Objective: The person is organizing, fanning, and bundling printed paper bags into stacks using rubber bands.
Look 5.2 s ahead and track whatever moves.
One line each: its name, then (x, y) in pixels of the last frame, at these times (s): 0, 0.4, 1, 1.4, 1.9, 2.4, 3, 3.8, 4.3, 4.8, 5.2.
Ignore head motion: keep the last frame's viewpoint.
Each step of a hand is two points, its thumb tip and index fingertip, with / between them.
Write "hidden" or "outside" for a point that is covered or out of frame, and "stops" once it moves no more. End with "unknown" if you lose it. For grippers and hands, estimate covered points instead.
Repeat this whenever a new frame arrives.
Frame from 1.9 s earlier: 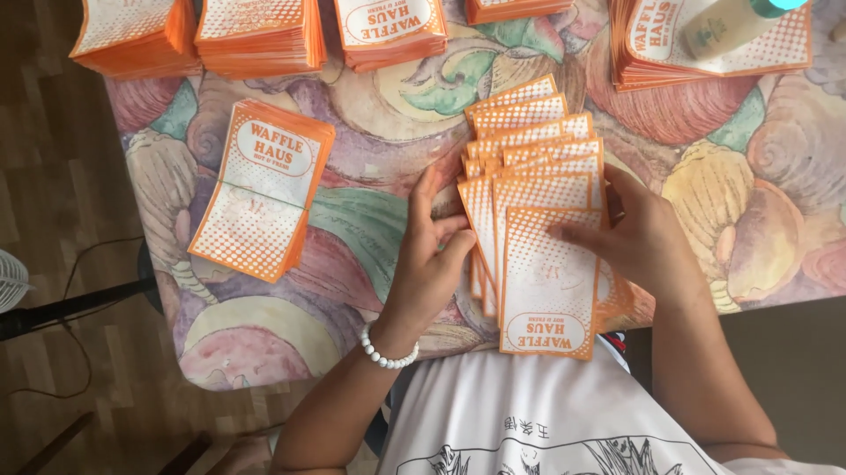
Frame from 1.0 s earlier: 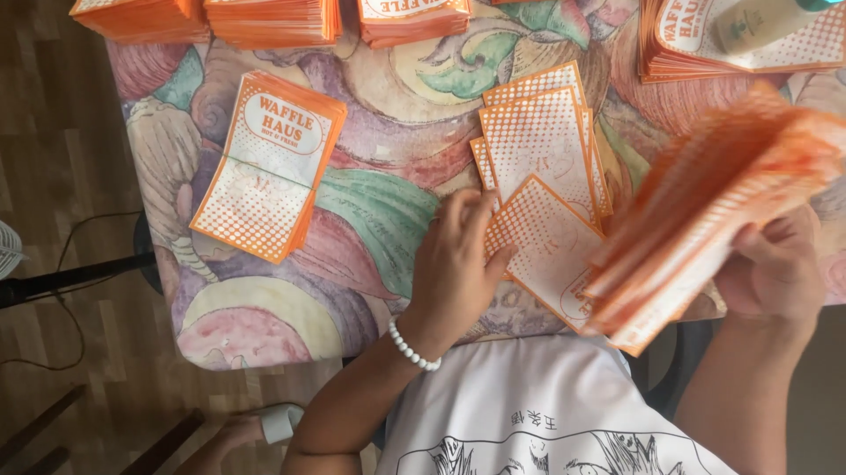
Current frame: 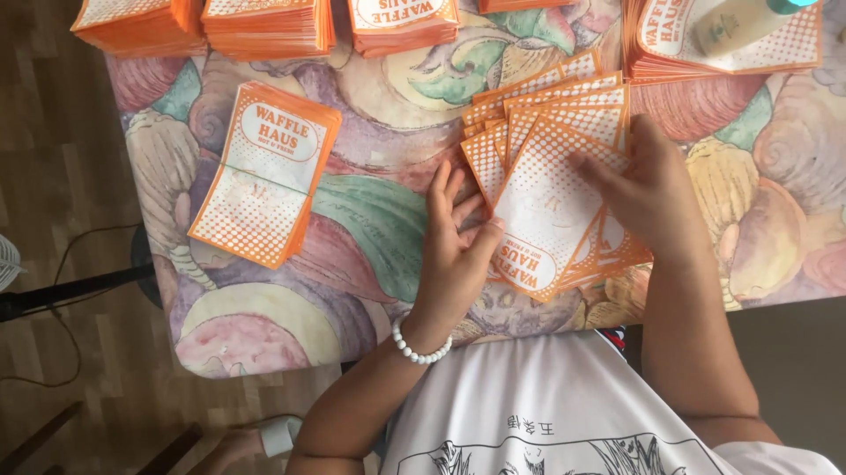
stack of orange Waffle Haus paper bags: (555, 191) (548, 178) (614, 102) (574, 149) (578, 109) (571, 104) (585, 110) (590, 127) (517, 157) (516, 168) (514, 164)
left hand: (495, 223)/(445, 163) (503, 208)/(442, 138) (547, 132)/(524, 104) (571, 171)/(499, 44) (542, 154)/(520, 42) (541, 146)/(507, 73) (544, 155)/(507, 146) (562, 145)/(514, 155) (487, 183)/(466, 149) (467, 240)/(500, 93) (456, 214)/(490, 94)
right hand: (576, 155)/(619, 160) (572, 176)/(590, 109) (585, 145)/(651, 70) (569, 181)/(676, 33) (695, 234)/(787, 17) (805, 109)/outside (777, 101)/outside (690, 176)/(674, 7) (551, 142)/(528, 129) (511, 147)/(500, 53) (504, 222)/(500, 77)

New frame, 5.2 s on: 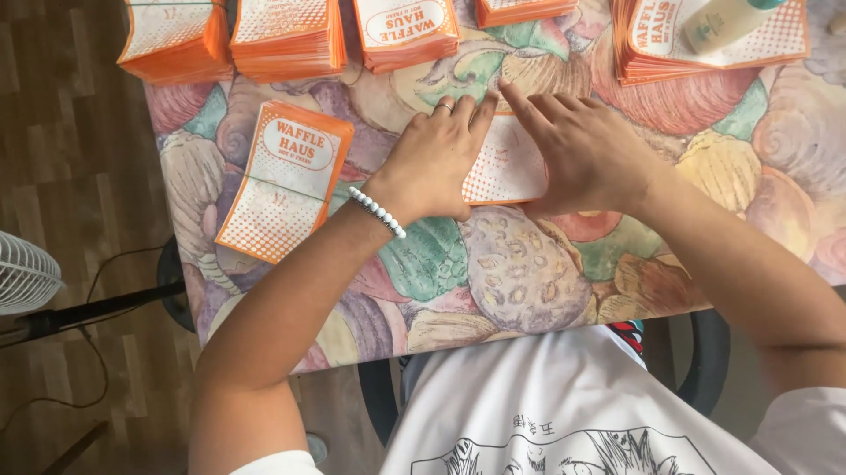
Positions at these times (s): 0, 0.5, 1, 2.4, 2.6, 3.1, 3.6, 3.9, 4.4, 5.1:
stack of orange Waffle Haus paper bags: (518, 158) (512, 161) (498, 159) (516, 154) (516, 154) (516, 154) (516, 154) (514, 156) (515, 164) (568, 144)
stack of orange Waffle Haus paper bags: (284, 182) (284, 182) (284, 182) (304, 187) (294, 184) stops
green rubber band: (286, 187) (286, 187) hidden hidden hidden (644, 226) (683, 201) (641, 171) (621, 159) (594, 165)
left hand: (466, 212)/(493, 96) (466, 215)/(485, 92) (318, 154)/(251, 85) (291, 207)/(245, 134) (431, 176)/(439, 117) (607, 159)/(599, 168) (502, 139)/(505, 61) (475, 171)/(465, 108) (463, 171)/(458, 123) (526, 180)/(498, 110)
right hand: (512, 215)/(501, 79) (515, 213)/(492, 85) (511, 217)/(479, 84) (695, 95)/(695, 73) (638, 175)/(634, 156) (684, 230)/(654, 239) (647, 256)/(648, 180) (616, 193)/(628, 153) (589, 190)/(605, 135) (644, 139)/(634, 124)

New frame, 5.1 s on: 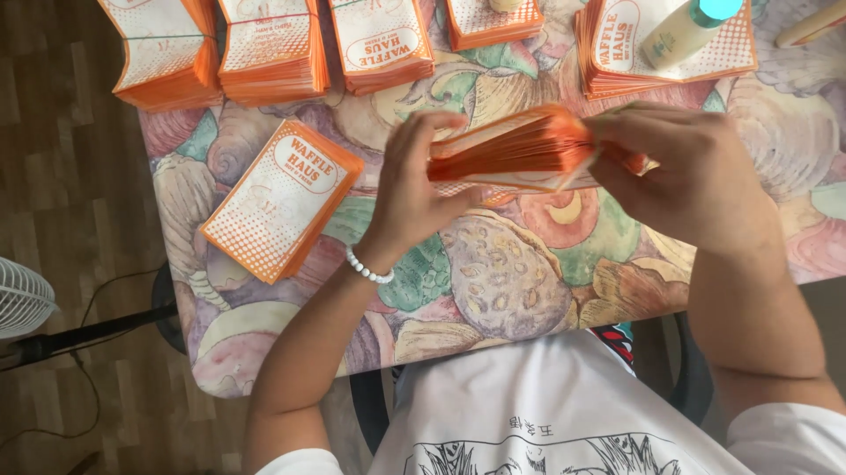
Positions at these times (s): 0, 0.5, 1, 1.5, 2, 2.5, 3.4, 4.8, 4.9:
stack of orange Waffle Haus paper bags: (522, 152) (482, 153) (485, 172) (431, 204) (500, 203) (505, 201) (501, 203) (480, 170) (491, 180)
green rubber band: (558, 173) (533, 178) (582, 116) (591, 128) (478, 137) (504, 150) (512, 154) hidden hidden
left hand: (493, 188)/(464, 125) (485, 199)/(450, 163) (476, 192)/(463, 190) (555, 201)/(563, 173) (428, 222)/(378, 199) (457, 238)/(408, 232) (464, 216)/(422, 226) (447, 192)/(415, 190) (475, 200)/(439, 164)
right hand: (597, 146)/(586, 133) (493, 216)/(498, 146) (521, 178)/(556, 144) (576, 161)/(536, 101) (538, 191)/(542, 179) (548, 195)/(588, 67) (540, 240)/(575, 77) (529, 197)/(549, 84) (489, 207)/(480, 164)

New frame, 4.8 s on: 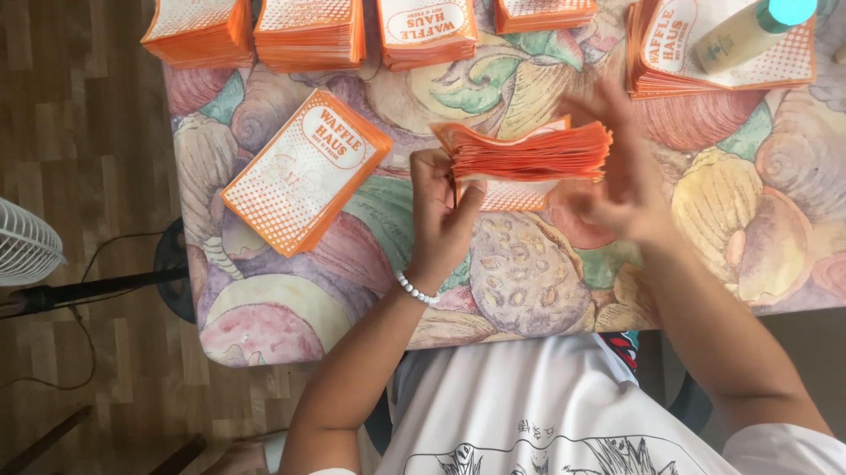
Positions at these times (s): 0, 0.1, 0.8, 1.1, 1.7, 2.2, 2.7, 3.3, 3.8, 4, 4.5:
stack of orange Waffle Haus paper bags: (526, 161) (535, 172) (484, 157) (523, 138) (527, 160) (551, 171) (553, 172) (552, 172) (430, 151) (300, 164) (322, 157)
stack of orange Waffle Haus paper bags: (305, 172) (305, 172) (305, 172) (305, 172) (305, 172) (305, 172) (305, 172) (311, 168) (84, 255) (53, 374) (537, 220)
green rubber band: hidden hidden hidden (536, 139) (525, 160) (546, 171) (548, 171) (546, 172) (424, 153) (301, 167) (322, 158)
left hand: (483, 181)/(450, 175) (511, 192)/(479, 150) (503, 188)/(483, 154) (467, 179)/(397, 142) (494, 184)/(486, 169) (362, 177)/(249, 88) (358, 228)/(264, 103) (309, 197)/(276, 172) (113, 235)/(74, 211) outside/(135, 321) (512, 211)/(495, 208)
right hand: (568, 195)/(608, 77) (523, 201)/(520, 155) (518, 221)/(534, 146) (564, 167)/(583, 146) (577, 186)/(575, 108) (602, 166)/(590, 154) (604, 165)/(592, 155) (601, 167)/(588, 152) (486, 129)/(479, 120) (345, 141)/(330, 129) (515, 263)/(536, 124)

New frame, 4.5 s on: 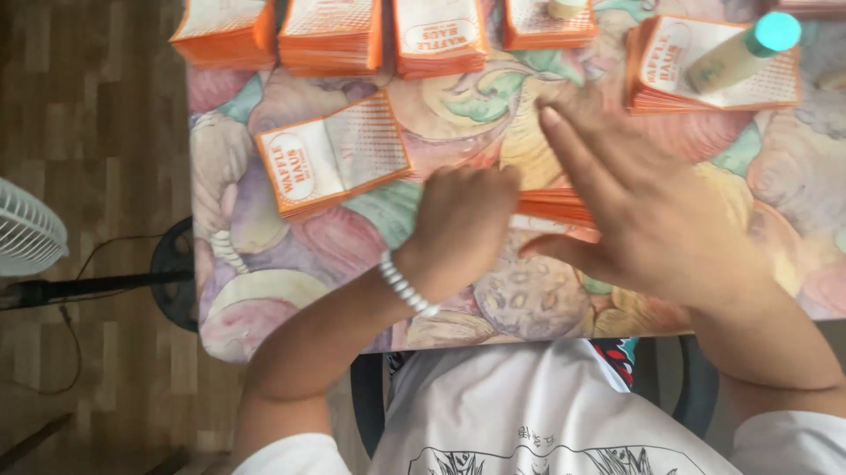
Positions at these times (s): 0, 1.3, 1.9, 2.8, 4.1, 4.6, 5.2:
stack of orange Waffle Haus paper bags: (545, 211) (554, 171) (525, 183) (519, 166) (526, 148) (528, 140) (521, 148)
loose orange Waffle Haus paper bags: hidden (629, 130) (598, 148) (598, 150) (610, 129) (618, 96) (618, 96)
left hand: (518, 210)/(502, 205) (539, 171)/(522, 151) (519, 169)/(503, 143) (511, 165)/(497, 139) (509, 165)/(499, 137) (494, 172)/(496, 139) (500, 163)/(490, 131)
right hand: (523, 249)/(548, 116) (601, 151)/(598, 148) (558, 161)/(559, 142) (581, 148)/(589, 139) (600, 161)/(622, 114) (690, 139)/(698, 119) (603, 101)/(661, 54)

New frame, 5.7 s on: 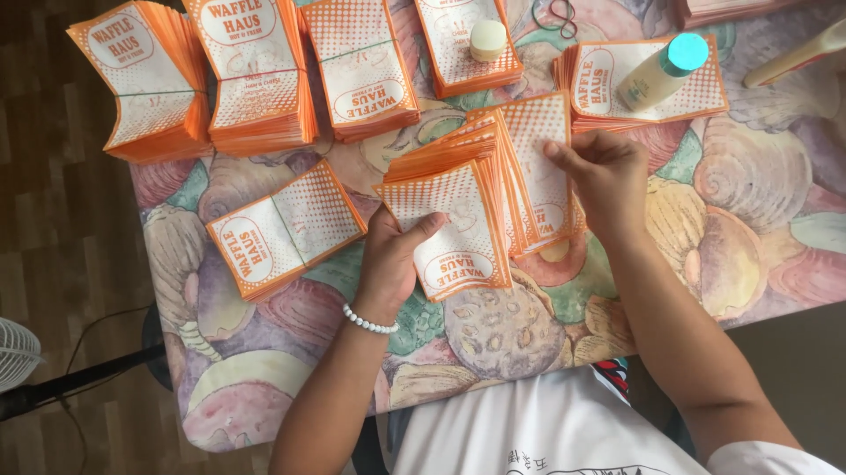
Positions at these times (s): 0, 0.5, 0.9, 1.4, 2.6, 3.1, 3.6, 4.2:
stack of orange Waffle Haus paper bags: (452, 215) (448, 216) (447, 218) (444, 218) (442, 224) (439, 221) (441, 225) (435, 219)
loose orange Waffle Haus paper bags: (542, 165) (534, 166) (529, 168) (527, 170) (528, 176) (533, 173) (524, 178) (523, 185)
left hand: (447, 212)/(431, 186) (446, 212)/(429, 187) (444, 213)/(430, 189) (442, 212)/(427, 188) (442, 212)/(430, 190) (440, 211)/(423, 184) (442, 215)/(430, 189) (429, 211)/(420, 195)
right hand: (544, 143)/(558, 145) (531, 157)/(547, 159) (523, 182)/(542, 140) (522, 183)/(535, 148) (534, 160)/(549, 129) (545, 148)/(567, 152) (522, 175)/(532, 153) (539, 163)/(577, 108)

